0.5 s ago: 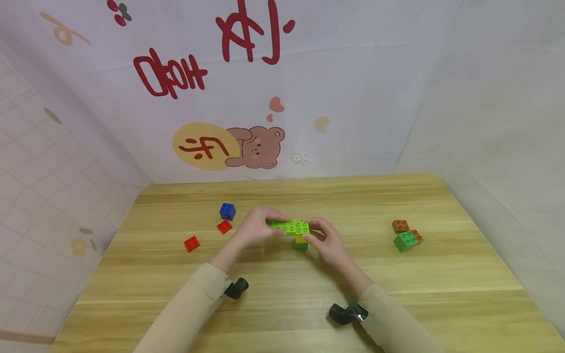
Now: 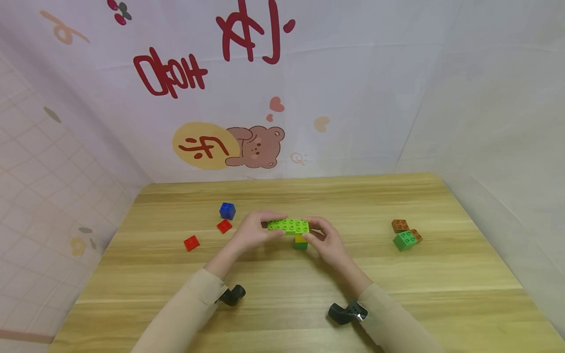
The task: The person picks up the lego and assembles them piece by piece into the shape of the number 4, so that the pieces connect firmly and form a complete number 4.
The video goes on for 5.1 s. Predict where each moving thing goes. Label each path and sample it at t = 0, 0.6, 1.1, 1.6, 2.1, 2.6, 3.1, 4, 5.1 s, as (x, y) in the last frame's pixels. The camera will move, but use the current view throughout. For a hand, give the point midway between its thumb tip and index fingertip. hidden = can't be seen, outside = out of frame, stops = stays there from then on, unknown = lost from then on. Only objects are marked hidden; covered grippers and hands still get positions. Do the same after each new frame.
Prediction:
flat red lego brick: (192, 242) (192, 242) (192, 242) (192, 242) (192, 242) (192, 242) (192, 242) (192, 244) (229, 239)
left hand: (287, 226) (260, 224) (233, 222) (204, 223) (194, 233) (193, 242) (192, 246) (192, 246) (232, 241)

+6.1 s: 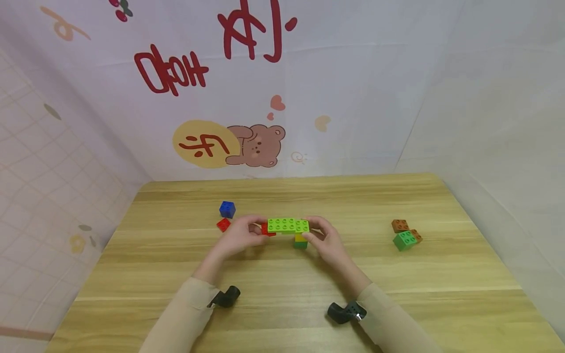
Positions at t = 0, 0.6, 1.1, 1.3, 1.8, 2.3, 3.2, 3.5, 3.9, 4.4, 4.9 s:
flat red lego brick: (267, 230) (277, 233) stops
left hand: (270, 232) (277, 228) (280, 225) (280, 225) (279, 226) (278, 225) (247, 219) (232, 219) (223, 221) (223, 224) (223, 226)

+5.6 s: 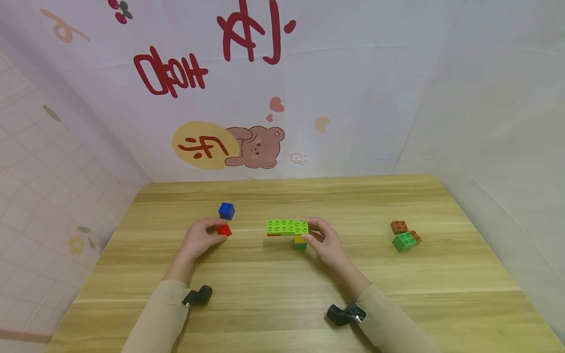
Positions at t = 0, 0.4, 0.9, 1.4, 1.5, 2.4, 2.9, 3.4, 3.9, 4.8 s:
flat red lego brick: (224, 230) (227, 229) (246, 222) (267, 218) (273, 217) (301, 222) stops
left hand: (224, 231) (229, 230) (248, 223) (271, 219) (275, 219) (304, 223) stops

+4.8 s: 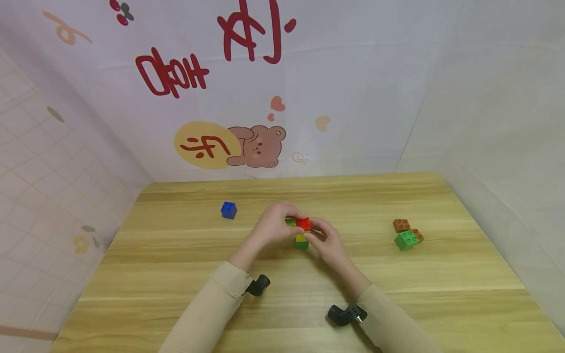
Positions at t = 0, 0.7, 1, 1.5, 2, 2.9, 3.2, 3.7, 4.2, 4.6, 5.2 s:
left hand: (306, 225) (306, 227) (306, 228) (306, 228) (306, 228) (283, 210) (260, 205) (236, 200) (229, 205) (229, 208) (229, 211)

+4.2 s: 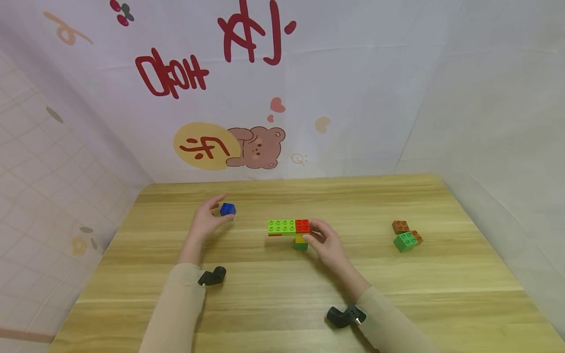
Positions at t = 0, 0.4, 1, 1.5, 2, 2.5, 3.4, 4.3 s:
blue lego brick: (228, 210) (228, 210) (228, 213) (229, 214) (241, 208) (267, 202) (302, 214) (303, 219)
left hand: (228, 206) (228, 209) (228, 212) (228, 214) (241, 207) (268, 201) (304, 214) (306, 219)

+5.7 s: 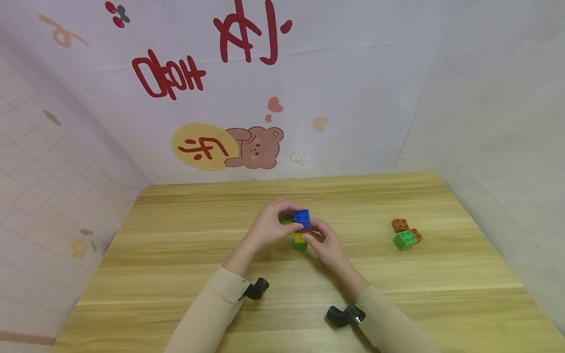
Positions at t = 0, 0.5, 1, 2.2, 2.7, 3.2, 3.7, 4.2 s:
left hand: (304, 220) (304, 220) (304, 220) (284, 216) (273, 224) (273, 227) stops
right hand: (303, 229) (303, 229) (303, 230) (305, 229) (319, 232) (348, 234) (384, 234) (407, 234)

